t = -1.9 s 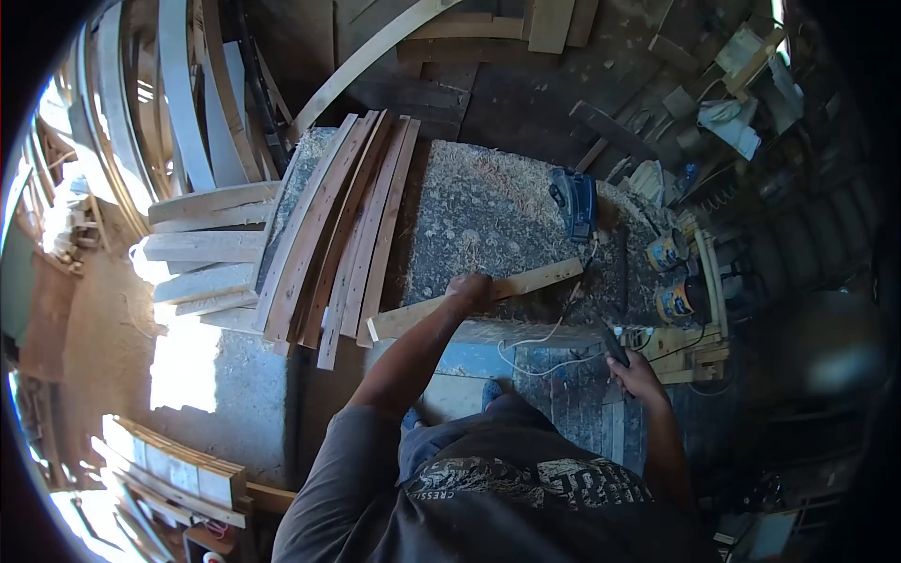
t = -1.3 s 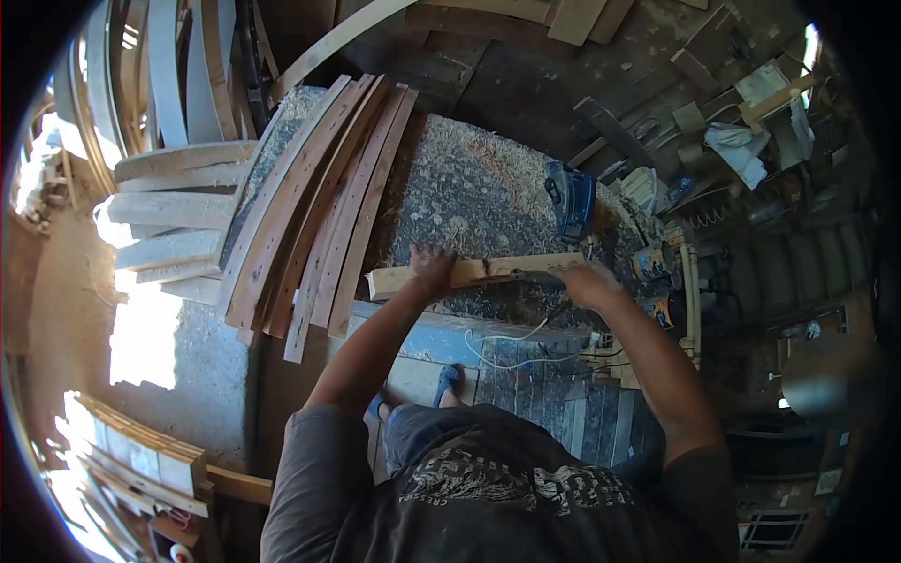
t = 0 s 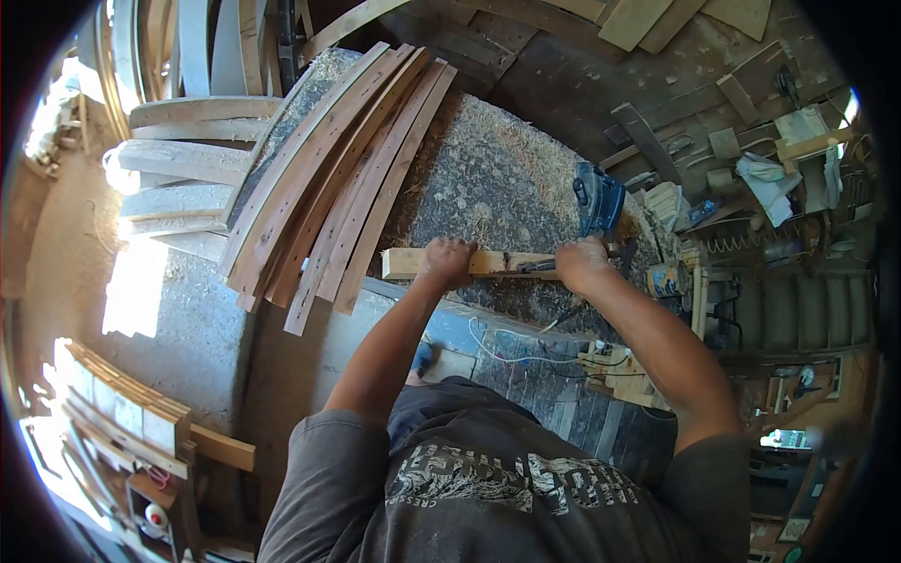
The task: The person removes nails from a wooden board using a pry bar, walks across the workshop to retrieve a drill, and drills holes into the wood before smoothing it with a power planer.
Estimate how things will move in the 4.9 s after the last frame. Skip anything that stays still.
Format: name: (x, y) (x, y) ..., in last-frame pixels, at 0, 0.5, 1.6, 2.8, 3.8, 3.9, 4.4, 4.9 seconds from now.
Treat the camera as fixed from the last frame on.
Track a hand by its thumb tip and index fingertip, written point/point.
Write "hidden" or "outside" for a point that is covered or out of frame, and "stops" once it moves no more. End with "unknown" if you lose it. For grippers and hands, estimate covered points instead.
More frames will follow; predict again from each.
notched wooden board: (486, 263) (483, 262) (489, 245) (500, 233) (512, 246) (520, 250) (542, 256) (523, 260)
dark metal pincers: (542, 265) (540, 270) (556, 282) (606, 253) (553, 313) (555, 277) (539, 209) (539, 209)
left hand: (467, 277)/(468, 254) (468, 278)/(469, 250) (453, 259)/(458, 250) (462, 267)/(461, 245) (461, 273)/(462, 247) (462, 276)/(461, 247) (464, 280)/(461, 249) (441, 266)/(439, 236)
right hand: (572, 266)/(572, 263) (573, 271)/(569, 239) (580, 271)/(584, 268) (609, 246)/(619, 252) (558, 304)/(555, 321) (566, 269)/(565, 285) (615, 229)/(622, 220) (528, 523)/(526, 523)

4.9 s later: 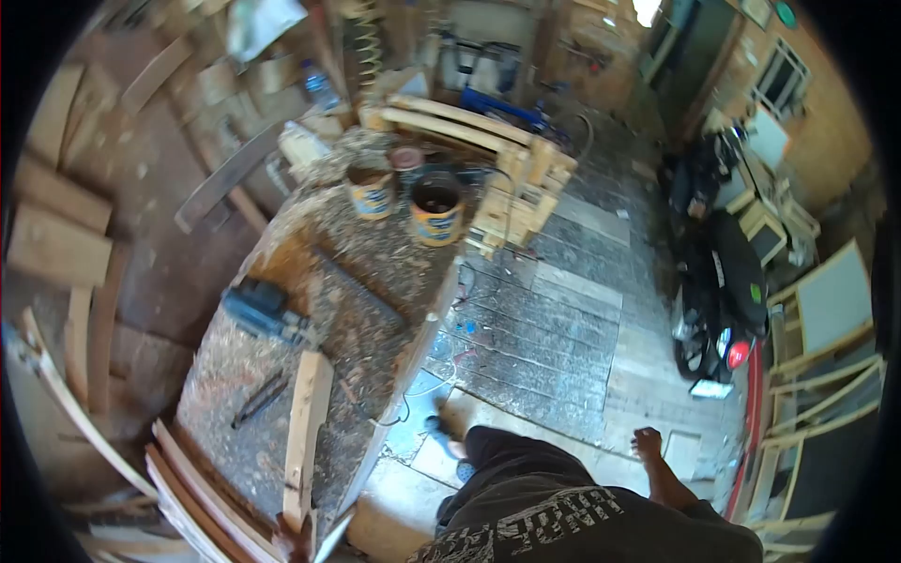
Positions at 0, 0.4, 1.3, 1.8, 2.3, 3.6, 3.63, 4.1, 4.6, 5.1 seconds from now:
notched wooden board: (303, 439) (321, 438) stops
orange corded electric drill: hidden hidden hidden hidden (502, 10) outside outside (579, 1) (617, 37) (665, 98)
left hand: (304, 517)/(279, 515) (407, 441)/(382, 435) (618, 99)/(610, 101) (597, 88)/(590, 92) (576, 78)/(568, 83) (607, 58)/(607, 63) (609, 60)/(609, 65) (627, 66)/(624, 69) (631, 32)/(623, 38) (679, 80)/(671, 86)
right hand: (632, 431)/(633, 431) (648, 423)/(647, 428) (686, 212)/(686, 217) (671, 143)/(672, 144) (620, 70)/(620, 72) outside outside outside (605, 15)/(609, 18) (623, 52)/(629, 62)

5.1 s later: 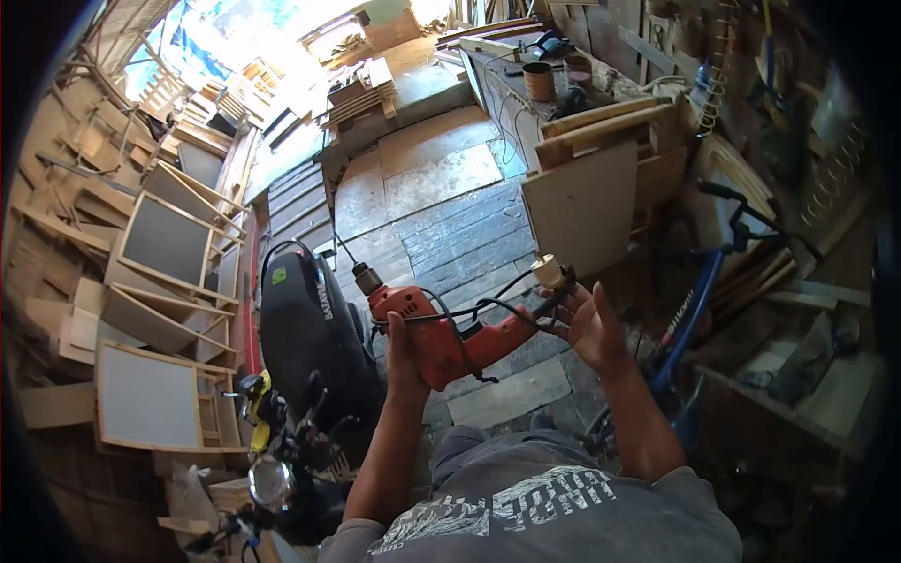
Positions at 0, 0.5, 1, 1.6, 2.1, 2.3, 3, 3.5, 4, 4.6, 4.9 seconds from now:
orange corded electric drill: (434, 339) (389, 187) (378, 125) (383, 91) (364, 108) (367, 99) (411, 75) (457, 46) (476, 21) (471, 15) (471, 15)
left hand: (390, 319)/(416, 306) (356, 158)/(383, 157) (355, 103)/(373, 105) (374, 84)/(382, 80) (373, 94)/(372, 96) (377, 85)/(375, 87) (419, 62)/(418, 64) (458, 31)/(460, 39) (472, 37)/(480, 31) (475, 41)/(481, 39) (476, 40)/(480, 38)
right hand: (591, 290)/(555, 286) (457, 154)/(453, 154) (456, 68)/(456, 70) (492, 45)/(492, 47) (506, 99)/(508, 102) (511, 102)/(513, 106) (514, 98)/(518, 103) (445, 43)/(459, 33) (464, 15)/(475, 19) stops

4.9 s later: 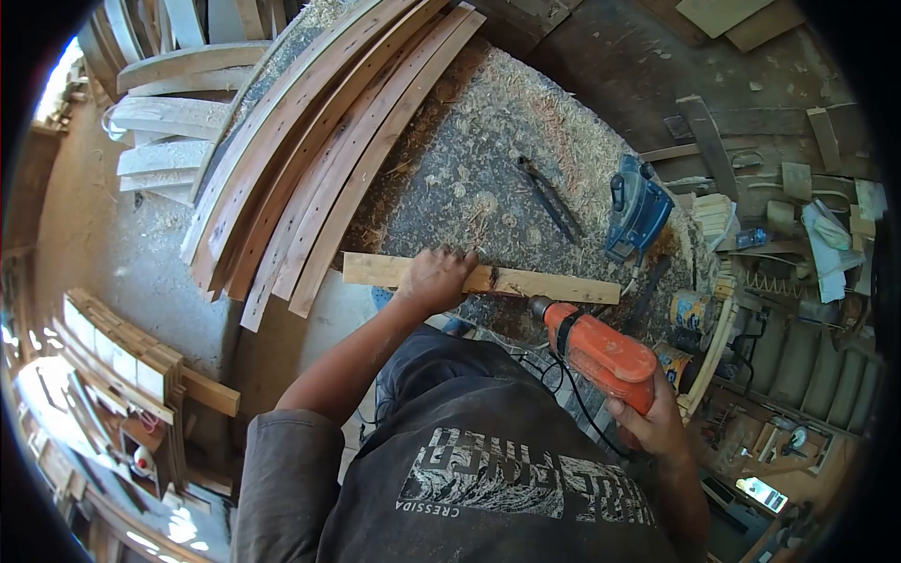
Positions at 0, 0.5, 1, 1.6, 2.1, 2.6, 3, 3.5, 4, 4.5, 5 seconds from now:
orange corded electric drill: (605, 358) (596, 353) (598, 336) (592, 327) (596, 323) (586, 318) (583, 315) (580, 314) (580, 312) (580, 312) (592, 315)
right hand: (611, 404)/(630, 343) (595, 401)/(621, 327) (598, 378)/(618, 306) (592, 363)/(603, 285) (591, 359)/(600, 281) (584, 355)/(591, 279) (581, 350)/(588, 278) (578, 352)/(589, 282) (576, 351)/(586, 281) (574, 350)/(585, 278) (592, 360)/(603, 288)

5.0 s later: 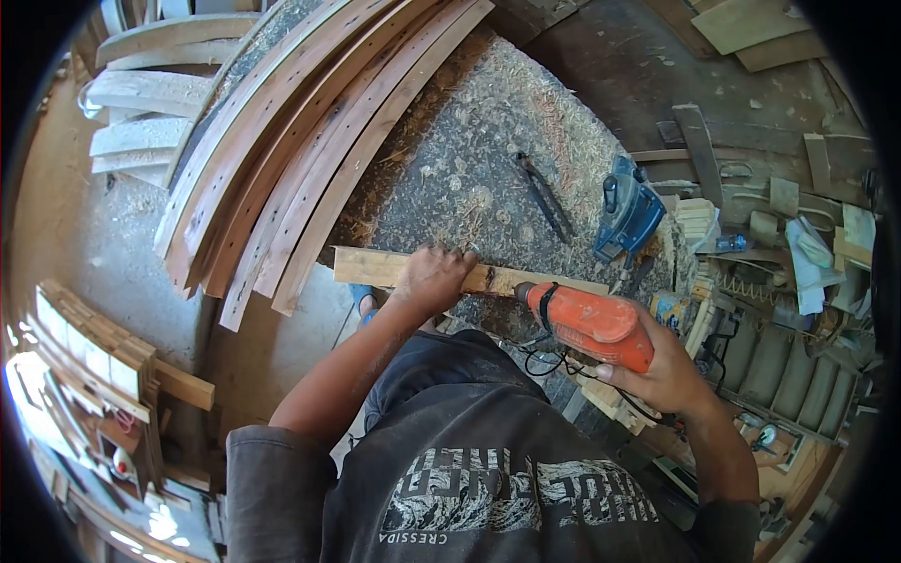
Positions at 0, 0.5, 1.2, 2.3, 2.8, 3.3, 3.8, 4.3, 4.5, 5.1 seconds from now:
notched wooden board: (476, 277) (496, 281) (514, 283) (478, 278) (562, 243) (499, 220) (434, 229) (415, 221) (411, 222) (407, 220)
dark metal pincers: (542, 194) (542, 194) (542, 194) (541, 183) (730, 280) (668, 286) (570, 265) (521, 241) (522, 238) (515, 236)
orange corded electric drill: (594, 324) (757, 362) (661, 291) (654, 297) stops
left hand: (460, 287)/(462, 262) (470, 293)/(472, 264) (480, 295)/(472, 265) (547, 281)/(512, 263) (605, 267)/(567, 231) (468, 167)/(460, 172) (428, 242)/(403, 241) (396, 241)/(394, 203) (395, 236)/(393, 204) (390, 230)/(392, 206)
right hand: (602, 374)/(613, 302) (759, 404)/(760, 369) (646, 310)/(668, 288) (551, 201)/(561, 189) (725, 299)/(721, 275) (679, 305)/(668, 283) (587, 292)/(574, 278) (550, 270)/(533, 233) (550, 266)/(537, 238) (531, 262)/(534, 239)

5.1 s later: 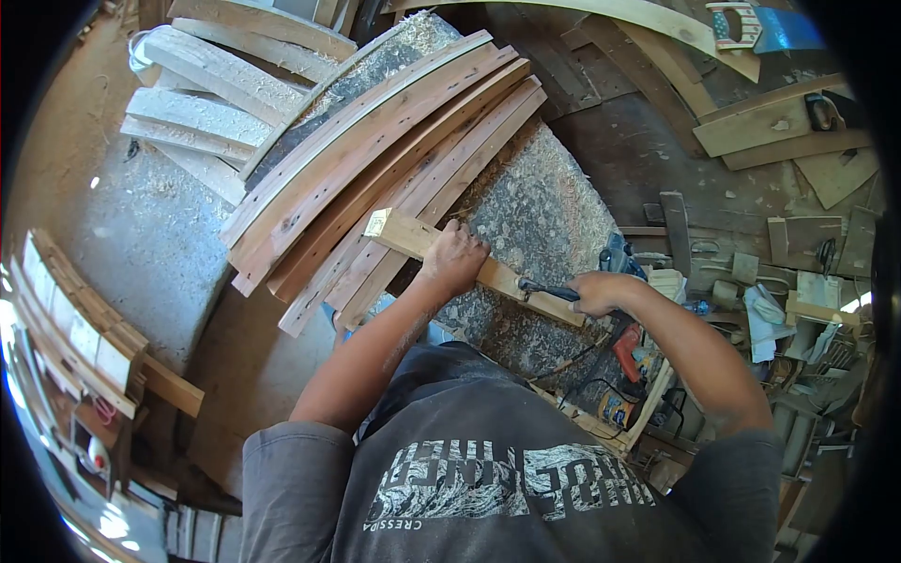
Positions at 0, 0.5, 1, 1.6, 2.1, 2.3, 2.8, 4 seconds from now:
notched wooden board: (484, 269) (485, 267) (485, 267) (486, 268) (485, 268) (486, 270) (497, 273) (521, 288)
dark metal pincers: (555, 291) (551, 293) (553, 300) (558, 294) (553, 291) (556, 295) (560, 286) (656, 253)
left hand: (469, 274)/(472, 255) (471, 263)/(472, 255) (471, 265)/(472, 253) (472, 274)/(473, 254) (472, 276)/(472, 256) (472, 277)/(473, 253) (477, 282)/(480, 257) (483, 289)/(489, 263)
right hand: (572, 310)/(570, 295) (563, 309)/(584, 313) (574, 319)/(579, 313) (583, 306)/(580, 300) (570, 310)/(585, 307) (568, 304)/(574, 301) (582, 290)/(582, 289) (654, 242)/(641, 239)

